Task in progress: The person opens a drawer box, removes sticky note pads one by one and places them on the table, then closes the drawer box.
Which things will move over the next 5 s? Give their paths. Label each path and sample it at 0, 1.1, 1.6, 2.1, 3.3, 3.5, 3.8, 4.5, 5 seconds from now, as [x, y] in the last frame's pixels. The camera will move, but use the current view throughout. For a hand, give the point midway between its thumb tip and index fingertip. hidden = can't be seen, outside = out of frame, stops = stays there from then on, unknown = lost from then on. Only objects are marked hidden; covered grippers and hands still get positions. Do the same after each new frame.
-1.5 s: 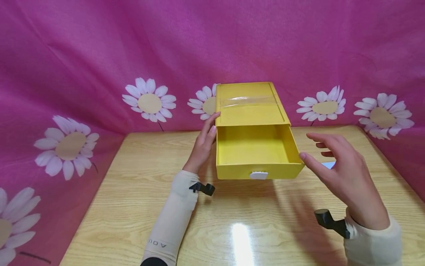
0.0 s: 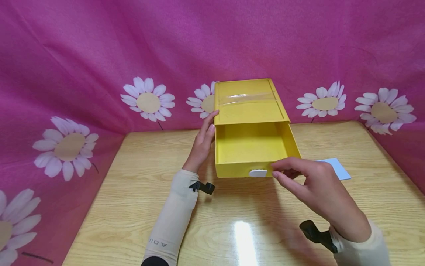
yellow upper drawer with white handle: [255, 155] [255, 155] [255, 155] [255, 155] [254, 150] [254, 149] [254, 148] [253, 146] [254, 144]
right hand: [274, 171] [265, 173] [265, 172] [265, 170] [262, 162] [262, 161] [262, 159] [261, 156] [261, 153]

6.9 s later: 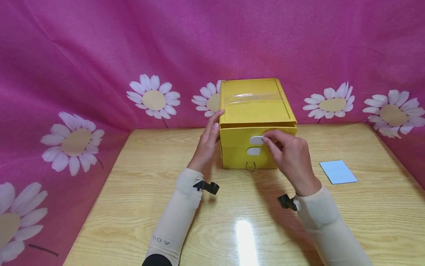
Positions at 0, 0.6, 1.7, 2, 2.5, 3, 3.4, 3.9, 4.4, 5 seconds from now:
right hand: [264, 139] [262, 134] [262, 132] [263, 133] [264, 133] [265, 134] [264, 136] [265, 141] [264, 146] [261, 148]

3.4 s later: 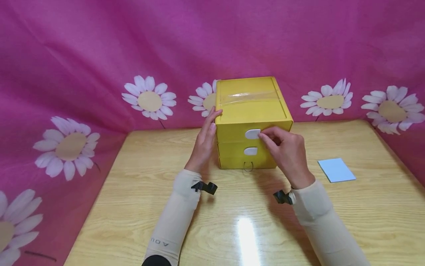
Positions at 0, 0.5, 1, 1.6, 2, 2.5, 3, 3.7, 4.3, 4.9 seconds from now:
right hand: [261, 136] [262, 141] [261, 145] [258, 148] [257, 149] [256, 150] [257, 150] [257, 149] [257, 151] [258, 155]

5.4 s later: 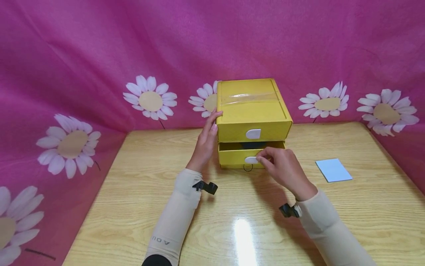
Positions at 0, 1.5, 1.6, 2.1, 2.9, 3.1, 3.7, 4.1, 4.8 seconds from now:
yellow middle drawer with white handle: [251, 155] [252, 160] [252, 161] [253, 162] [253, 166] [254, 168] [254, 170] stops
right hand: [258, 158] [259, 170] [260, 171] [260, 174] [260, 181] [261, 183] [262, 190] [262, 193] [264, 197]

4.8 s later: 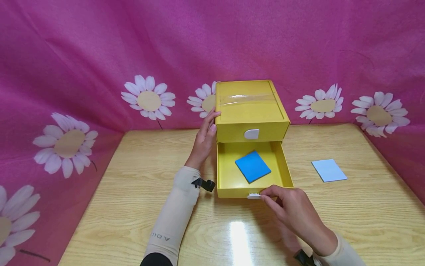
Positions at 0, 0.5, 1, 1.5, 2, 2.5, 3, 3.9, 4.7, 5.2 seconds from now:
right hand: [262, 196] [262, 195] [264, 195] [267, 190] [266, 183] [266, 176] [264, 171] [253, 169] [251, 168] [249, 169]

